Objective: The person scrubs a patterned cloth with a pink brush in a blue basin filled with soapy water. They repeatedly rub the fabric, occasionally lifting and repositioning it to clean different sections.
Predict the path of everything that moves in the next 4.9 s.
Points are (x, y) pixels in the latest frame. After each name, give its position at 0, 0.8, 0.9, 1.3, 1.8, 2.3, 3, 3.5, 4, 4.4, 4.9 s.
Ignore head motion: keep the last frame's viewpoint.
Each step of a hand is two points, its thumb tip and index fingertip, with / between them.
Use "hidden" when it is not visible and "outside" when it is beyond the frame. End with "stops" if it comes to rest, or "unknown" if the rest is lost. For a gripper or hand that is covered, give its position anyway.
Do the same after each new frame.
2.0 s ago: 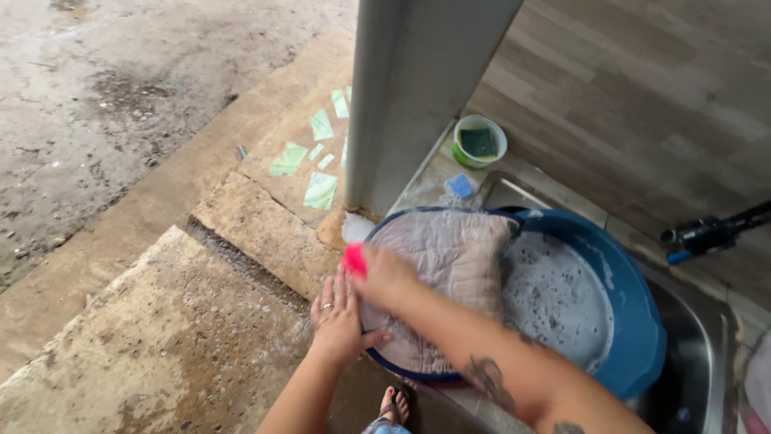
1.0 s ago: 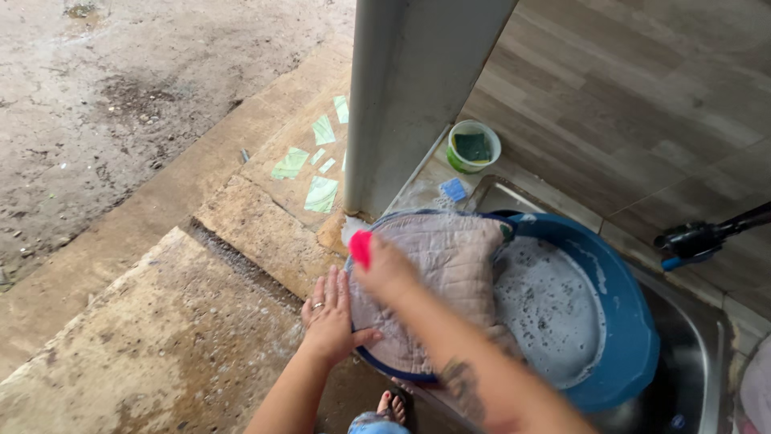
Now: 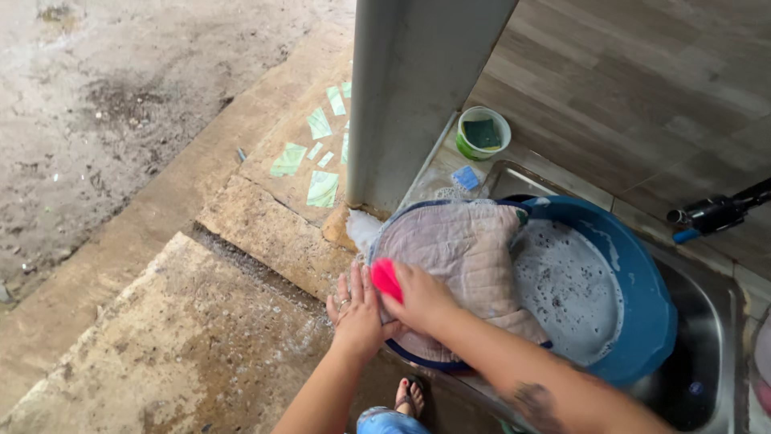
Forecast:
pink scrub brush: (387, 280) (381, 234) (376, 254) (431, 220) (432, 216) (415, 227) (436, 317) (432, 324) (392, 277) (385, 261) (401, 295)
beige quilted cloth with blue trim: (451, 275) (455, 278) (453, 271) (443, 288) (446, 287) (450, 287) (452, 275) (438, 256) (439, 252) stops
left hand: (407, 330)/(363, 270) (406, 342)/(364, 270) (407, 336)/(366, 267) (409, 346)/(365, 270) (413, 347)/(365, 270) (415, 348)/(367, 272) (411, 358)/(365, 270) (386, 305)/(357, 259) (382, 305)/(356, 258) (386, 310)/(359, 260) (389, 311)/(362, 258)
right hand: (390, 297)/(402, 259) (377, 250)/(393, 232) (372, 271)/(388, 243) (421, 226)/(444, 219) (422, 223)/(444, 207) (408, 239)/(424, 223) (433, 335)/(445, 296) (427, 345)/(440, 304) (386, 294)/(402, 262) (377, 275)/(396, 250) (392, 311)/(409, 278)

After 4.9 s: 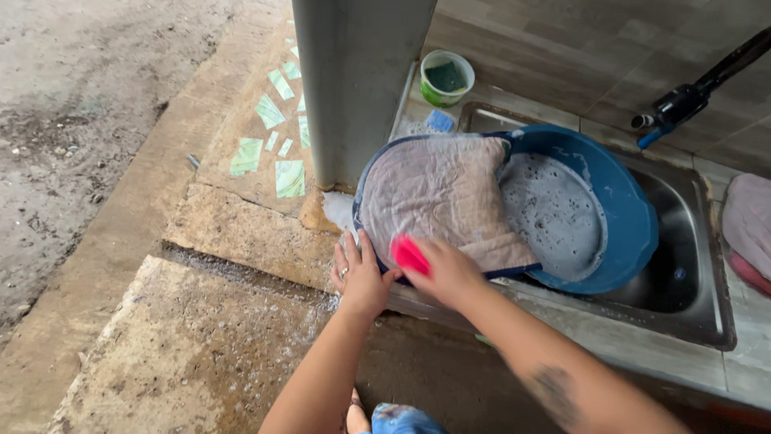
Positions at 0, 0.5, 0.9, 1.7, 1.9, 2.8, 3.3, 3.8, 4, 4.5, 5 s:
pink scrub brush: (410, 254) (432, 279) (406, 265) (381, 249) (371, 236) (389, 253) (408, 265) (429, 248) (433, 207) (404, 209) (388, 213)
left hand: (399, 275)/(359, 231) (392, 274)/(361, 230) (383, 265)/(347, 233) (375, 269)/(352, 234) (373, 265)/(352, 233) (377, 268)/(353, 232) (380, 268)/(350, 231) (378, 265)/(350, 231) (379, 266)/(350, 231) (383, 269)/(354, 234) (385, 275)/(353, 243)
right hand: (406, 272)/(412, 237) (428, 296)/(434, 258) (403, 285)/(405, 248) (381, 269)/(382, 235) (366, 251)/(372, 221) (388, 272)/(390, 238) (401, 278)/(409, 245) (423, 261)/(435, 231) (423, 214)/(446, 198) (397, 220)/(415, 199) (386, 224)/(399, 200)

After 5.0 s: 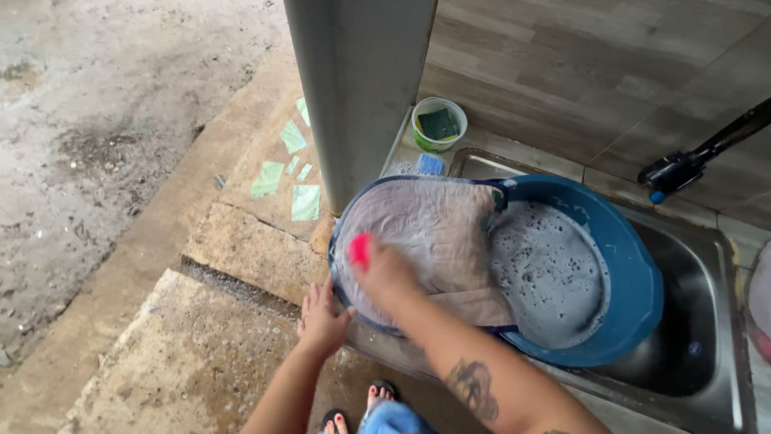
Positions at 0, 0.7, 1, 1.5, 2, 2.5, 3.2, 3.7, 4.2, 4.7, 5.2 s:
pink scrub brush: (360, 251) (398, 233) (339, 281) (324, 299) (337, 276) (332, 263) (399, 206) (415, 198) (412, 197) (383, 208) (393, 222)
beige quilted cloth with blue trim: (417, 251) (407, 260) (407, 256) (380, 264) (381, 265) (393, 264) (387, 277) stops
left hand: (355, 312)/(329, 276) (351, 310)/(344, 281) (331, 275)/(323, 274) (299, 316)/(287, 314) (312, 318)/(323, 296) (319, 317)/(326, 305) (329, 307)/(337, 296) (335, 300)/(344, 282) (336, 296)/(347, 272) stops
right hand: (356, 263)/(375, 239) (385, 238)/(405, 232) (332, 294)/(354, 265) (311, 309)/(335, 290) (331, 285)/(360, 268) (330, 266)/(354, 249) (388, 211)/(415, 202) (399, 201)/(423, 197) (396, 203)/(419, 204) (374, 210)/(396, 216) (380, 229)/(408, 218)

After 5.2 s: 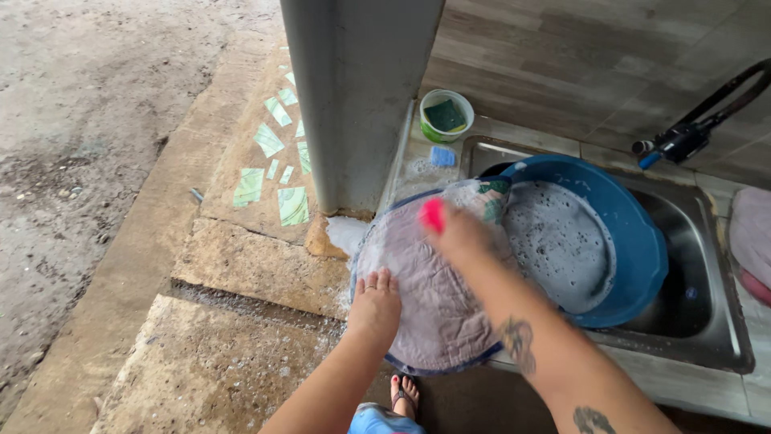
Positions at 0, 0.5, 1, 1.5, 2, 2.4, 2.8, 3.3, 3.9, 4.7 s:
pink scrub brush: (432, 217) (451, 233) (461, 260) (496, 302) (512, 310) (472, 302) (445, 307) (438, 314) (487, 338) (503, 347)
beige quilted cloth with blue trim: (434, 275) (433, 273) (430, 273) (430, 264) (430, 260) (433, 255) (435, 256) (433, 257) (430, 273) (451, 273)
left hand: (387, 302)/(391, 274) (384, 299)/(387, 273) (378, 298)/(383, 273) (377, 307)/(379, 267) (378, 304)/(381, 262) (379, 301)/(382, 258) (378, 294)/(383, 255) (371, 289)/(382, 252) (375, 289)/(378, 261) (412, 338)/(400, 296)
right hand: (422, 226)/(446, 210) (437, 244)/(461, 232) (446, 272)/(471, 259) (482, 306)/(511, 301) (494, 309)/(518, 311) (463, 307)/(480, 305) (425, 316)/(453, 299) (447, 316)/(449, 301) (474, 348)/(487, 321) (508, 366)/(494, 330)

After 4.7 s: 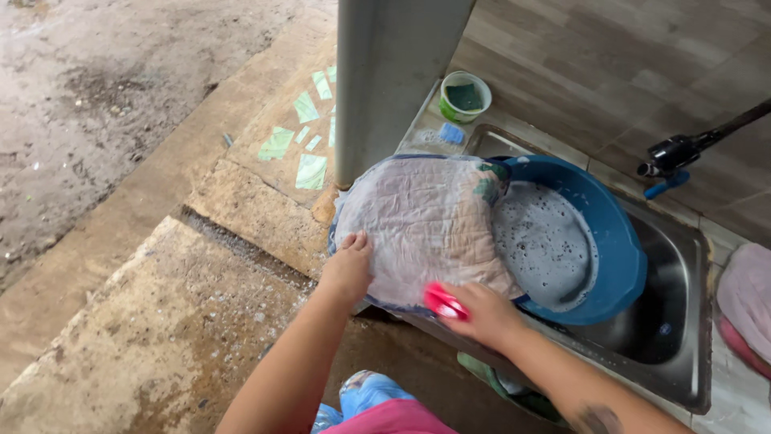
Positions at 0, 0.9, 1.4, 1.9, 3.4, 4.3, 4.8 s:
pink scrub brush: (445, 301) (445, 288) (426, 263) (397, 235) (376, 207) (413, 165) (446, 207)
left hand: (368, 279)/(369, 239) (355, 264)/(371, 235) (358, 256)/(367, 236) (365, 257)/(368, 237) (365, 262)/(371, 241) (363, 268)/(373, 242) (383, 285)/(376, 242)
right hand: (445, 321)/(440, 282) (444, 308)/(438, 271) (416, 276)/(425, 243) (393, 251)/(405, 218) (381, 207)/(394, 193) (404, 170)/(421, 167) (442, 221)/(458, 199)

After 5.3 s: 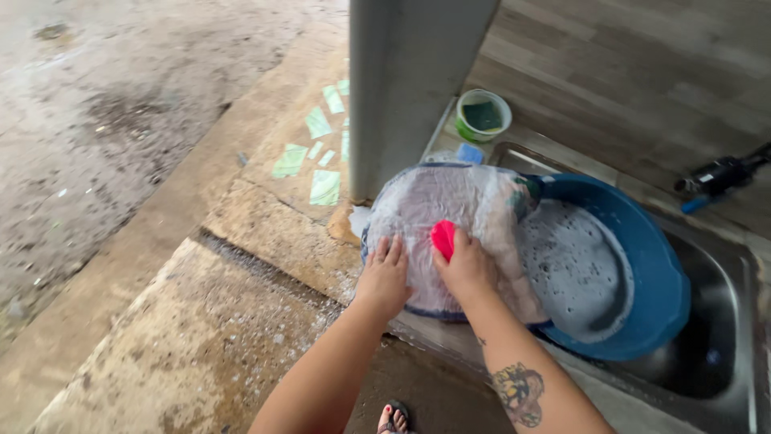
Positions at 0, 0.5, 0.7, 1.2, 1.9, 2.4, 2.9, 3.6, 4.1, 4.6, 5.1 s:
pink scrub brush: (443, 239) (423, 255) (400, 225) (377, 221) (388, 258) (393, 261) (397, 256) (417, 283) (417, 262) (459, 253) (481, 295)
beige quilted cloth with blue trim: (446, 239) (447, 229) (449, 238) (458, 237) (458, 236) (462, 241) (471, 243) (463, 237) (466, 244) (460, 246) (451, 246)
left hand: (411, 292)/(404, 248) (395, 317)/(407, 290) (388, 319)/(404, 292) (396, 324)/(406, 294) (397, 320)/(410, 293) (398, 316)/(409, 296) (407, 315)/(415, 297) (397, 319)/(409, 292) (398, 324)/(413, 296) (407, 314)/(413, 286) (416, 313)/(421, 291)
right hand: (435, 253)/(457, 235) (417, 268)/(430, 238) (395, 242)/(412, 212) (376, 240)/(385, 211) (391, 274)/(392, 242) (393, 280)/(393, 244) (395, 272)/(401, 239) (418, 305)/(418, 270) (420, 273)/(427, 238) (452, 266)/(467, 243) (476, 311)/(493, 283)

